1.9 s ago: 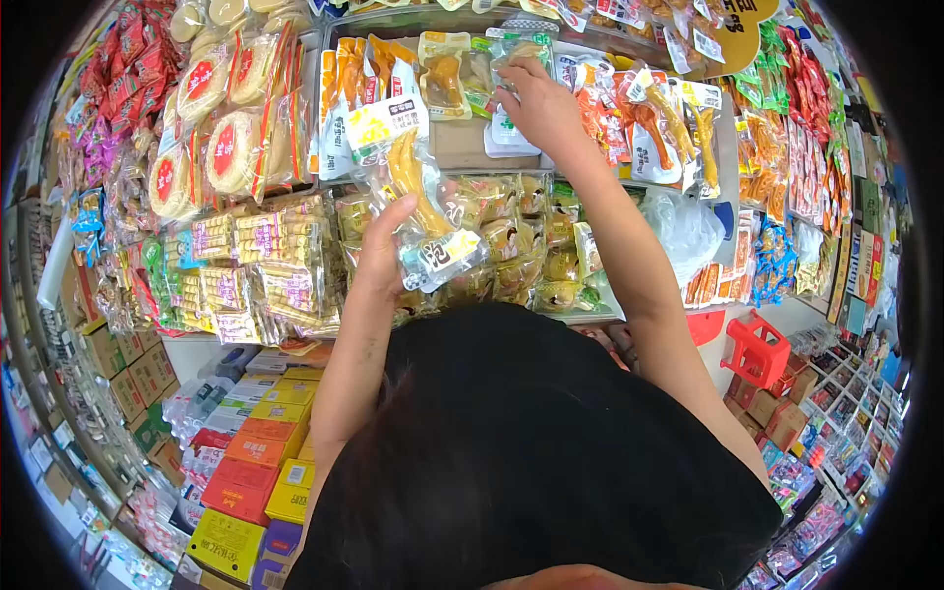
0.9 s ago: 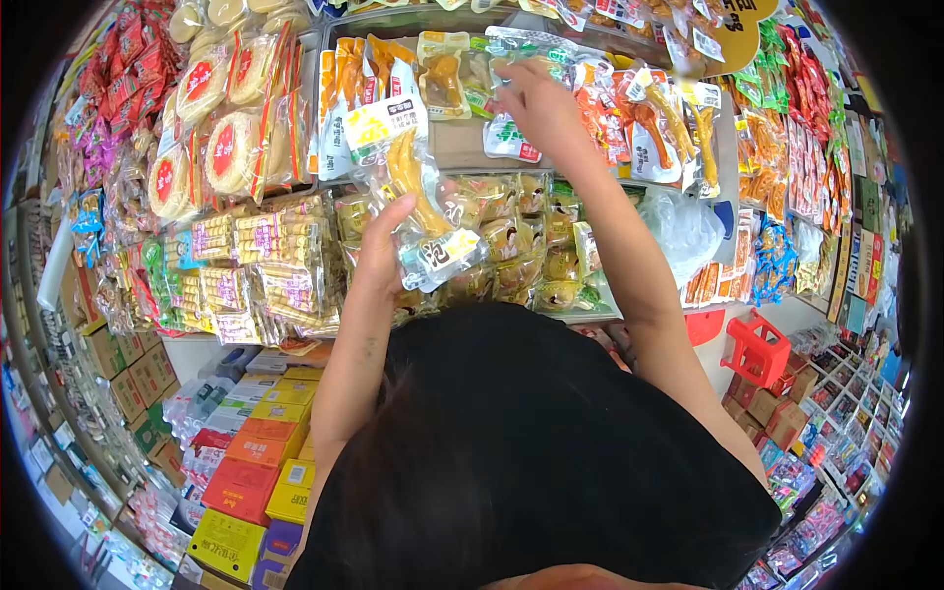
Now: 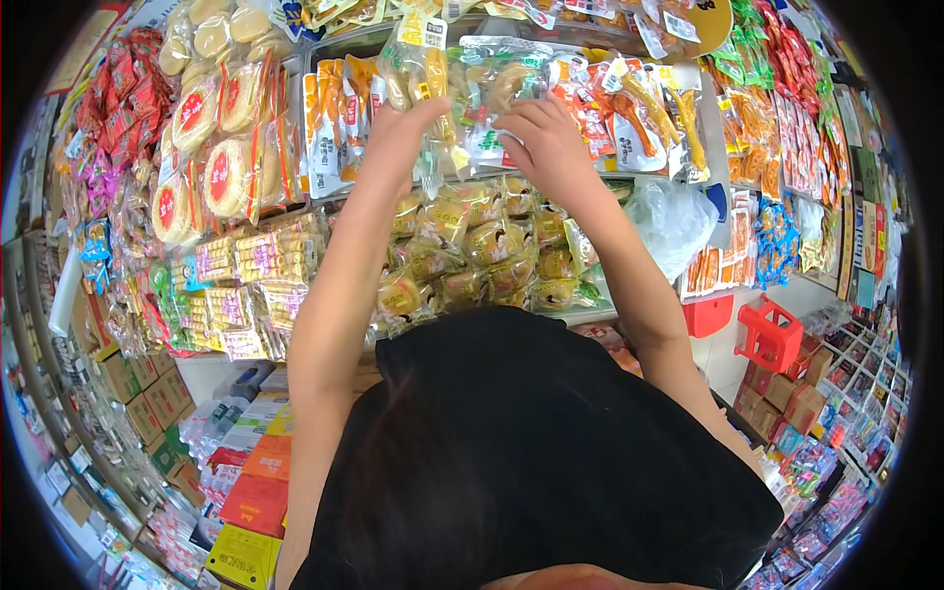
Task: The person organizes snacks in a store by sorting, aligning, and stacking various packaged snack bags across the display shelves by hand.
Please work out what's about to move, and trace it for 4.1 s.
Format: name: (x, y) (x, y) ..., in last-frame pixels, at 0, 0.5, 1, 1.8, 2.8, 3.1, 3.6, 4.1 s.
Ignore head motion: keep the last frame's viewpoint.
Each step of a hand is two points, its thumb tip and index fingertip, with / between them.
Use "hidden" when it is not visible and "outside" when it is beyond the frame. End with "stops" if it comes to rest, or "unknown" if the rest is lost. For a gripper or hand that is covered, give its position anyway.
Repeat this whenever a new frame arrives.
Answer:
clear yellow chicken-foot packet: (423, 88) (469, 78) (489, 90) (464, 106) stops
left hand: (446, 96)/(437, 88) (485, 106)/(448, 100) (510, 117)/(427, 89) (386, 364)/(393, 361) (354, 370)/(354, 366) (329, 393)/(332, 394) (311, 393)/(316, 393) (308, 398)/(312, 396)
right hand: (507, 136)/(499, 121) (558, 188)/(553, 177) (546, 204)/(540, 195) (493, 261)/(486, 252) (379, 348)/(390, 341) (336, 398)/(343, 393) (339, 343)/(340, 344) (355, 330)/(348, 335)

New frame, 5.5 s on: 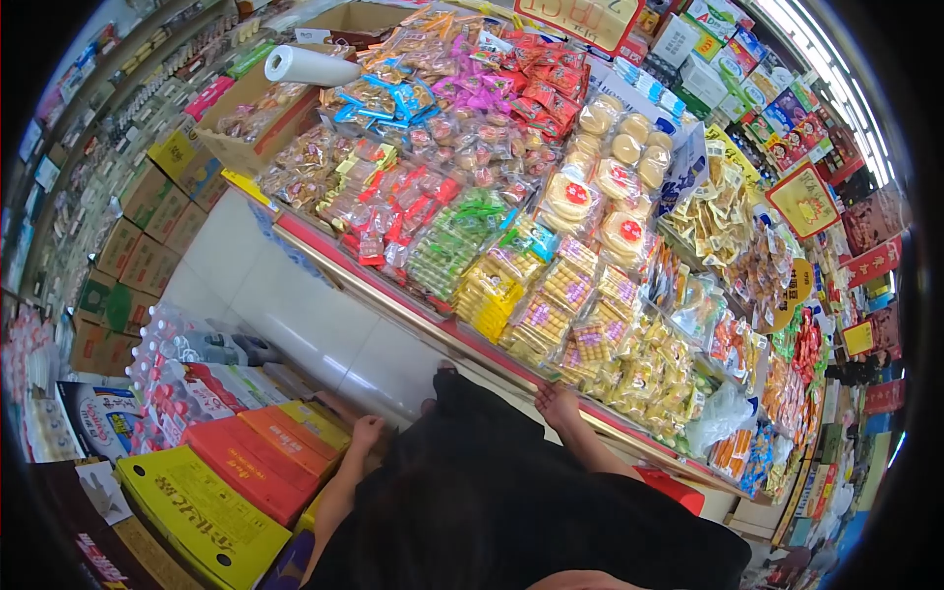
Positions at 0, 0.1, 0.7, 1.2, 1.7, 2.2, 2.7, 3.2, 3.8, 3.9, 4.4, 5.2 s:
clear bag of brown swirl crisps: (285, 177) (285, 177) (285, 177) (285, 177) (285, 177) (285, 177) (285, 177) (285, 177) (305, 180) (313, 177) (311, 189) (294, 193)
left hand: (383, 419)/(382, 421) (381, 420)/(379, 422) (421, 323)/(426, 320) (467, 219)/(524, 211) (553, 185)/(553, 212) (256, 139)/(290, 141) (182, 134)/(193, 142) (307, 205)/(305, 223) (301, 154)/(294, 143) (304, 150)/(297, 141) (302, 144)/(304, 144) (267, 170)/(279, 173)
right hand: (557, 380)/(545, 381) (556, 382)/(544, 382) (555, 387)/(544, 386) (541, 405)/(541, 405) (560, 394)/(546, 391) (567, 389)/(550, 391) (485, 386)/(472, 392) (393, 338)/(391, 347) (328, 178)/(331, 180) (324, 165)/(325, 167) (319, 156)/(330, 162) (298, 152)/(305, 153)

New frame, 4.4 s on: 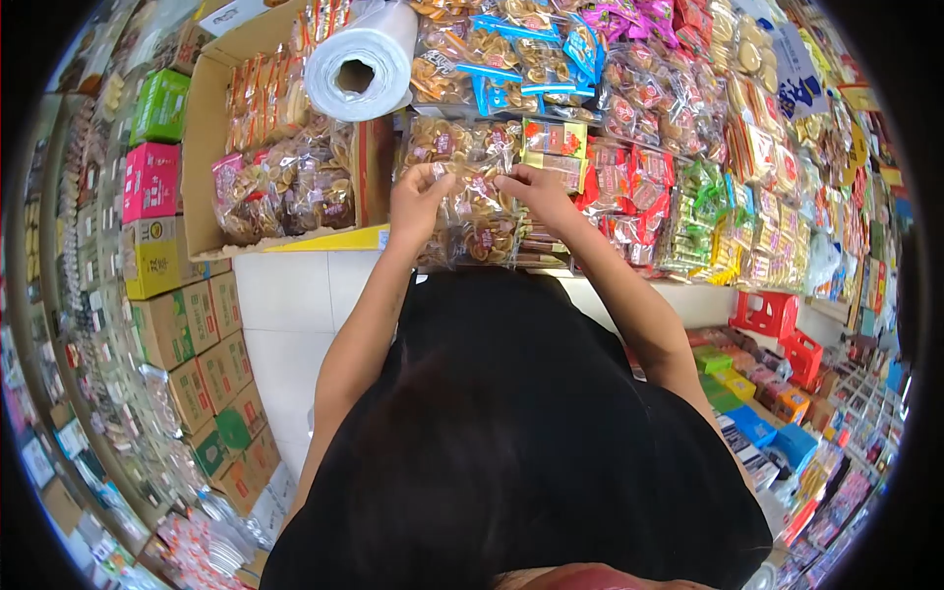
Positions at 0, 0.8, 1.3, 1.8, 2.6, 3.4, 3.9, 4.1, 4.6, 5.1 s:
clear bag of brown swirl crisps: (465, 211) (449, 231) (433, 210) (445, 212) (443, 211) (432, 214) stops
clear bag of brown swirl crisps: (490, 145) (490, 145) (493, 173) (518, 205) (489, 216) (490, 223) stops
blue-edged snack bag: (578, 52) (578, 52) (578, 52) (578, 52) (578, 52) (578, 52) (573, 48) (573, 44) (622, 43) (584, 51)
left hand: (451, 177)/(446, 172) (428, 247)/(429, 231) (411, 213)/(406, 198) (432, 203)/(422, 179) unknown
right hand: (498, 183)/(501, 176) (466, 196)/(468, 187) (488, 200)/(491, 162) (522, 198)/(533, 185) (472, 228)/(471, 181) (587, 136)/(593, 133) (576, 76)/(595, 34) (583, 66)/(589, 27) (644, 52)/(632, 46) (610, 58)/(608, 33)

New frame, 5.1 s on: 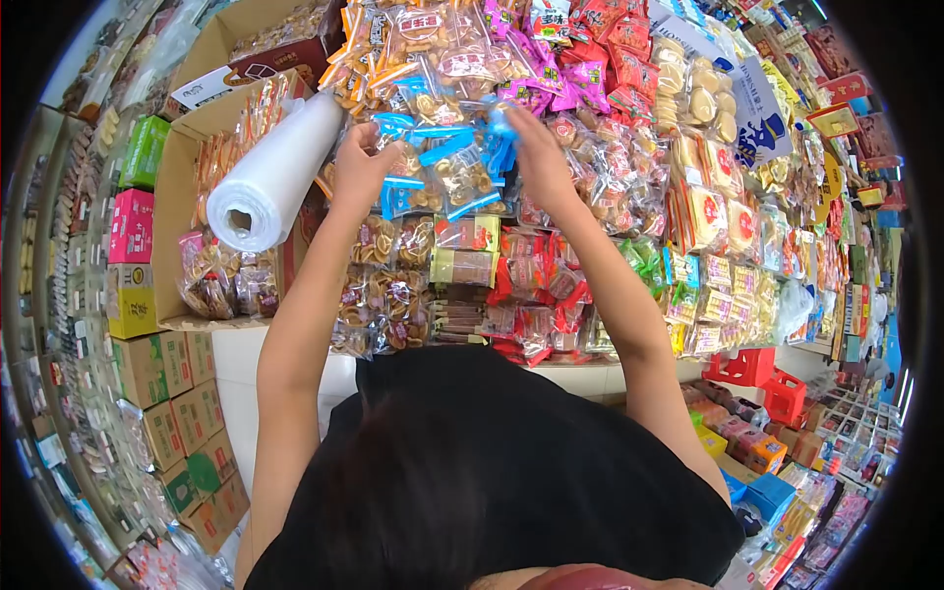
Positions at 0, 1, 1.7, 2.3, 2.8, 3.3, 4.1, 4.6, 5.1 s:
blue-edged snack bag: (401, 165) (398, 265) (416, 254) stops
left hand: (401, 145)/(378, 129) (396, 264)/(377, 240) (402, 286)/(390, 258) (402, 282)/(396, 258) (401, 282)/(398, 261) (400, 277)/(399, 257) (397, 268)/(397, 251) (416, 169)/(411, 144) (421, 31)/(382, 24)
right hand: (518, 143)/(515, 115) (569, 280)/(562, 269) (540, 209)/(540, 179) (562, 173)/(562, 149) (612, 144)/(616, 119) (617, 163)/(623, 143) (581, 83)/(586, 64) (552, 62)/(571, 29) outside

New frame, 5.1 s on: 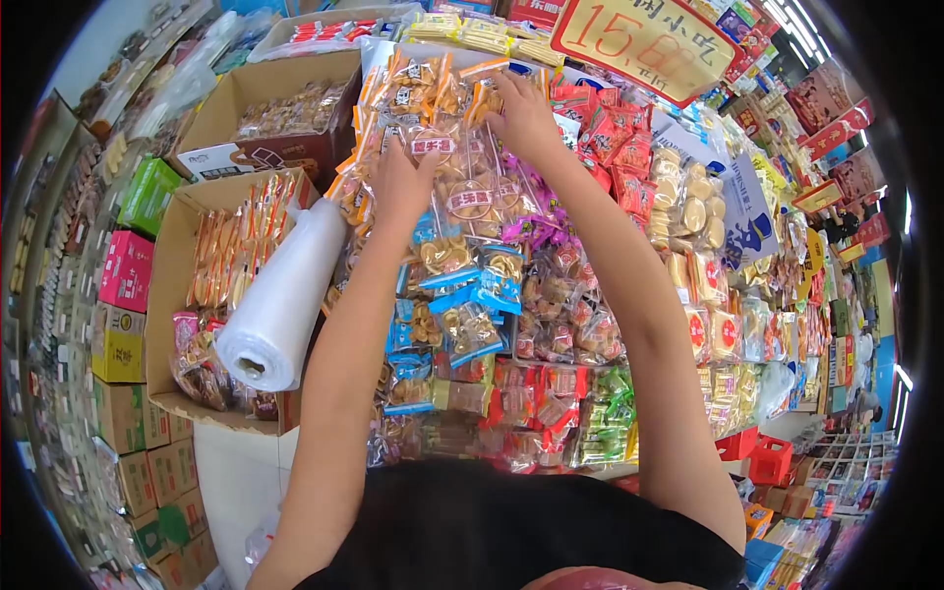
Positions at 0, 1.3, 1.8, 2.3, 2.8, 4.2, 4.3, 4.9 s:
small purple snack packet: hidden (505, 140) (509, 140) (557, 126) (574, 198) hidden hidden hidden
clear cracker bag with maroon label: (434, 150) (459, 117) (454, 116) (454, 116) (491, 114) (453, 116) (449, 117) (459, 114)
clear cracker bag with maroon label: (510, 195) (510, 195) (510, 195) (510, 195) (510, 195) (510, 195) (510, 195) (496, 72)
left hand: (434, 155)/(395, 138) (448, 112)/(423, 117) (486, 196)/(465, 149) (479, 197)/(474, 162) (527, 127)/(529, 91) (468, 158)/(441, 99) (476, 169)/(458, 105) (469, 145)/(451, 96)
right hand: (488, 112)/(494, 79) (489, 58)/(495, 72) (504, 145)/(500, 119) (557, 127)/(559, 117) (587, 185)/(581, 169) (507, 222)/(495, 184) (505, 216)/(492, 185) (512, 74)/(509, 61)

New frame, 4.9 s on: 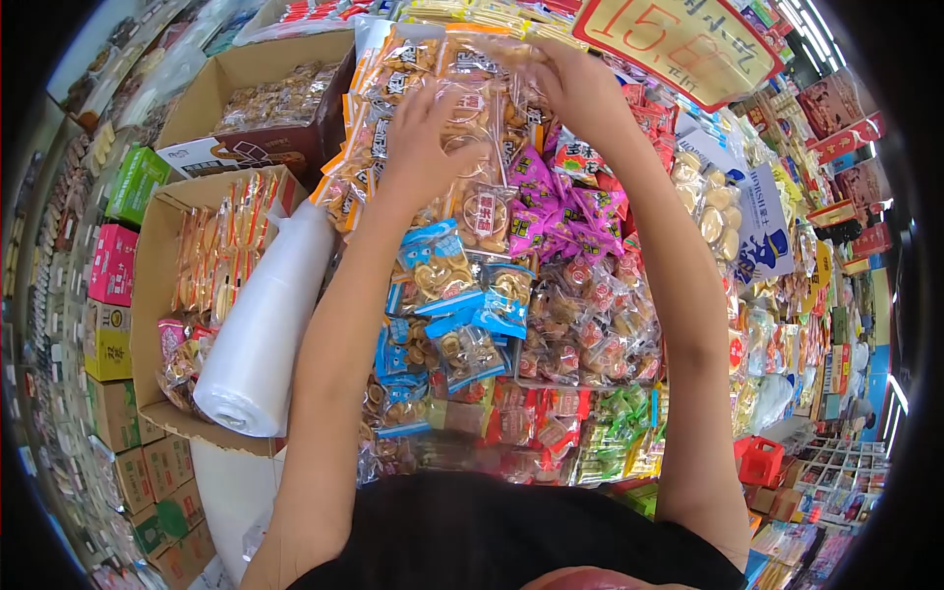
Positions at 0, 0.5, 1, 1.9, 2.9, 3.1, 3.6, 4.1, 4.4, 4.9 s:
clear cracker bag with maroon label: (513, 62) (538, 82) (522, 69) (531, 94) hidden hidden hidden hidden hidden hidden
orange-edged snack bag: hidden hidden (517, 120) hidden (426, 113) (490, 60) (467, 110) (449, 151) hidden hidden
left hand: (476, 147)/(456, 88) (410, 72)/(374, 62) (390, 79)/(363, 75) (353, 143)/(335, 140) (348, 164)/(323, 152) (365, 164)/(336, 152) (373, 159)/(332, 148) (442, 211)/(399, 176) (474, 389)/(465, 338) (322, 500)/(340, 471)
right hand: (533, 67)/(529, 50) (563, 71)/(560, 65) (513, 72)/(518, 45) (461, 145)/(446, 127) (453, 83)/(459, 85) (512, 49)/(514, 60) (492, 92)/(502, 103) (481, 146)/(491, 131) (414, 178)/(420, 163) (328, 188)/(319, 176)

